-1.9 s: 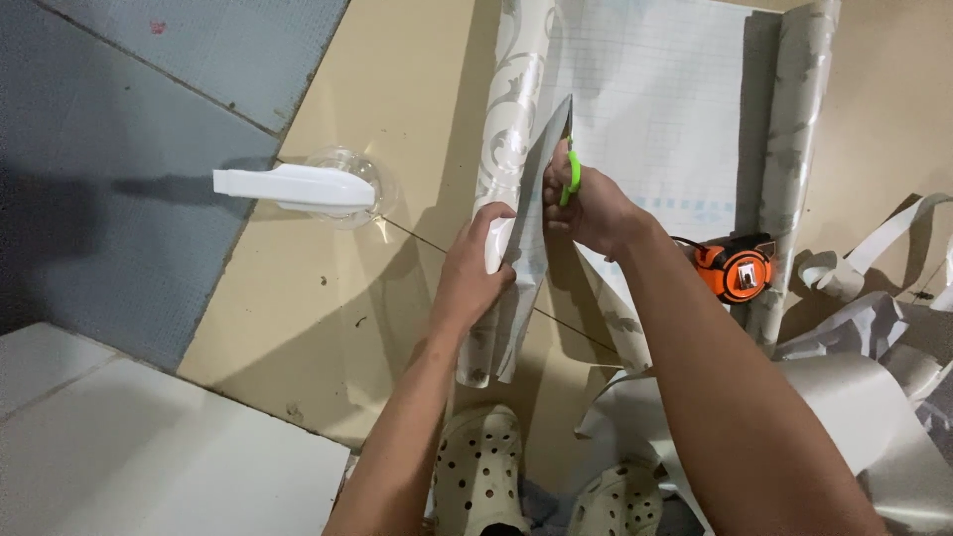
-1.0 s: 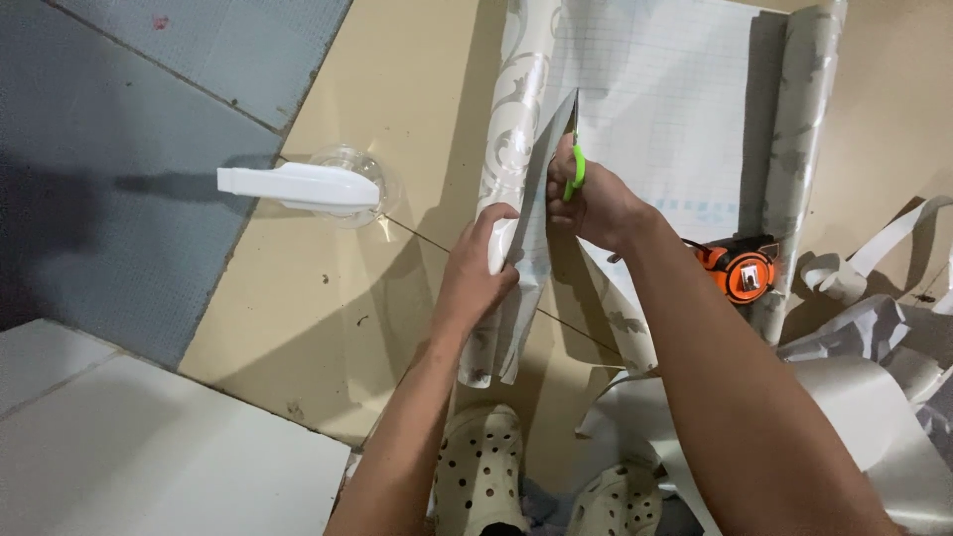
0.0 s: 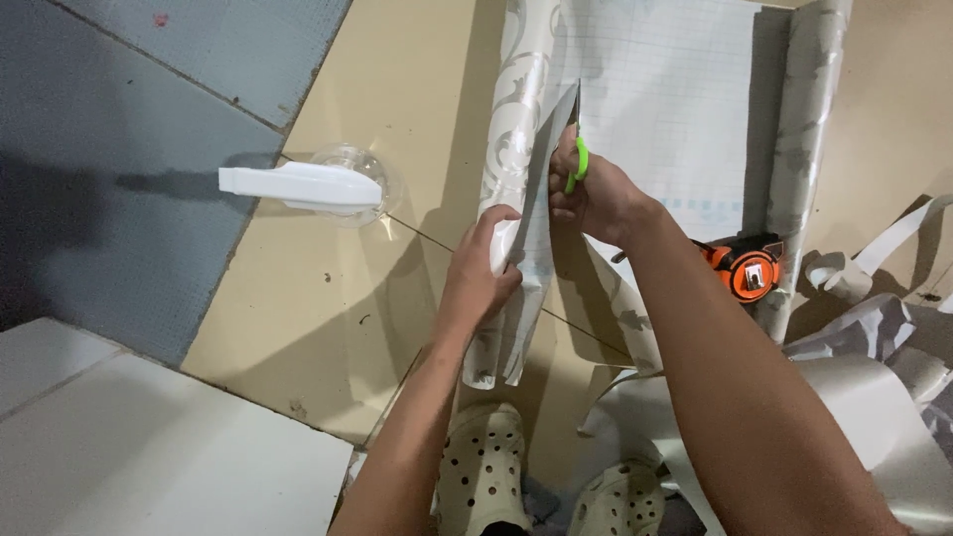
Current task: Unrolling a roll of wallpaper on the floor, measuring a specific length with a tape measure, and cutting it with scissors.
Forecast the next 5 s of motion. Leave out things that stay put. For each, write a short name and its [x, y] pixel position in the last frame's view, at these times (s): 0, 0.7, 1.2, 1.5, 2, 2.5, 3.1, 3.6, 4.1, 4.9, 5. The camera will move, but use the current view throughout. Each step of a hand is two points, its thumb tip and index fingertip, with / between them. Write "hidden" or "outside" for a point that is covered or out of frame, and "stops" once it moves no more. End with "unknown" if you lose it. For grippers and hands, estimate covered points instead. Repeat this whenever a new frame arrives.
green-handled scissors: [579, 143] [571, 140] [565, 129] [568, 122] [568, 121] [566, 117] [568, 115] [565, 111] [565, 93] stops
patterned wallpaper roll: [506, 164] [504, 183] [498, 177] stops
left hand: [513, 271]/[516, 216] [513, 273]/[513, 221] [507, 274]/[507, 219] [505, 277]/[506, 224] [505, 278]/[508, 223] [502, 279]/[506, 224] [503, 277]/[504, 219] [503, 279]/[506, 221] [497, 286]/[503, 230] [499, 286]/[497, 237] [497, 288]/[496, 238]
right hand: [556, 146]/[565, 167] [550, 147]/[562, 165] [546, 122]/[553, 156] [550, 113]/[567, 155] [548, 129]/[570, 151] [550, 107]/[565, 149] [550, 111]/[560, 150] [546, 108]/[558, 139] [549, 85]/[554, 126] [550, 74]/[545, 122] [549, 78]/[546, 122]

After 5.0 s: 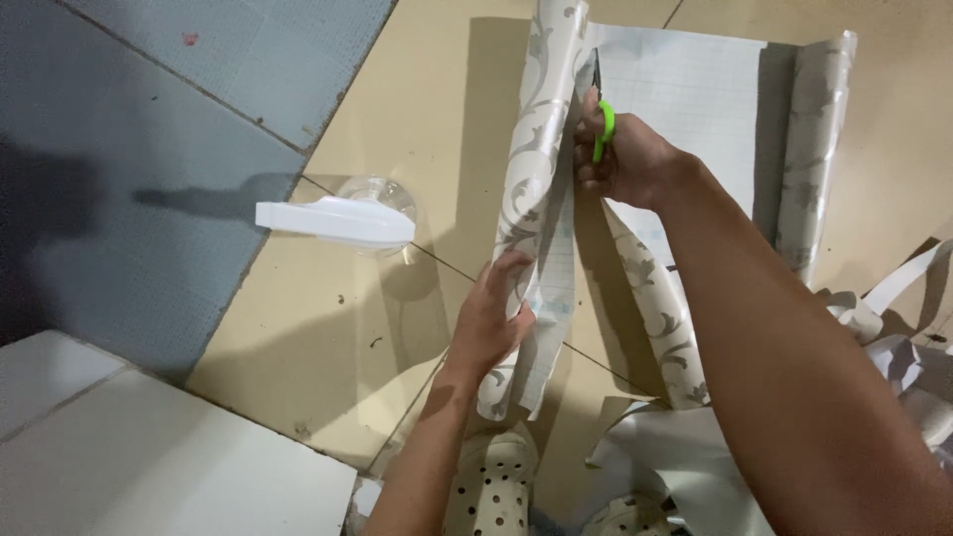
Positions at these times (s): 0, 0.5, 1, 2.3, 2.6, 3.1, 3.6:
green-handled scissors: [602, 107] [599, 93] [599, 81] [588, 85] stops
patterned wallpaper roll: [527, 199] [525, 198] [525, 208] [521, 230] [521, 233] [517, 236] [516, 238]
right hand: [589, 95]/[583, 141] [583, 74]/[576, 130] [582, 79]/[585, 114] [575, 60]/[579, 115] [570, 67]/[581, 116] [592, 52]/[572, 117] [587, 47]/[578, 108]

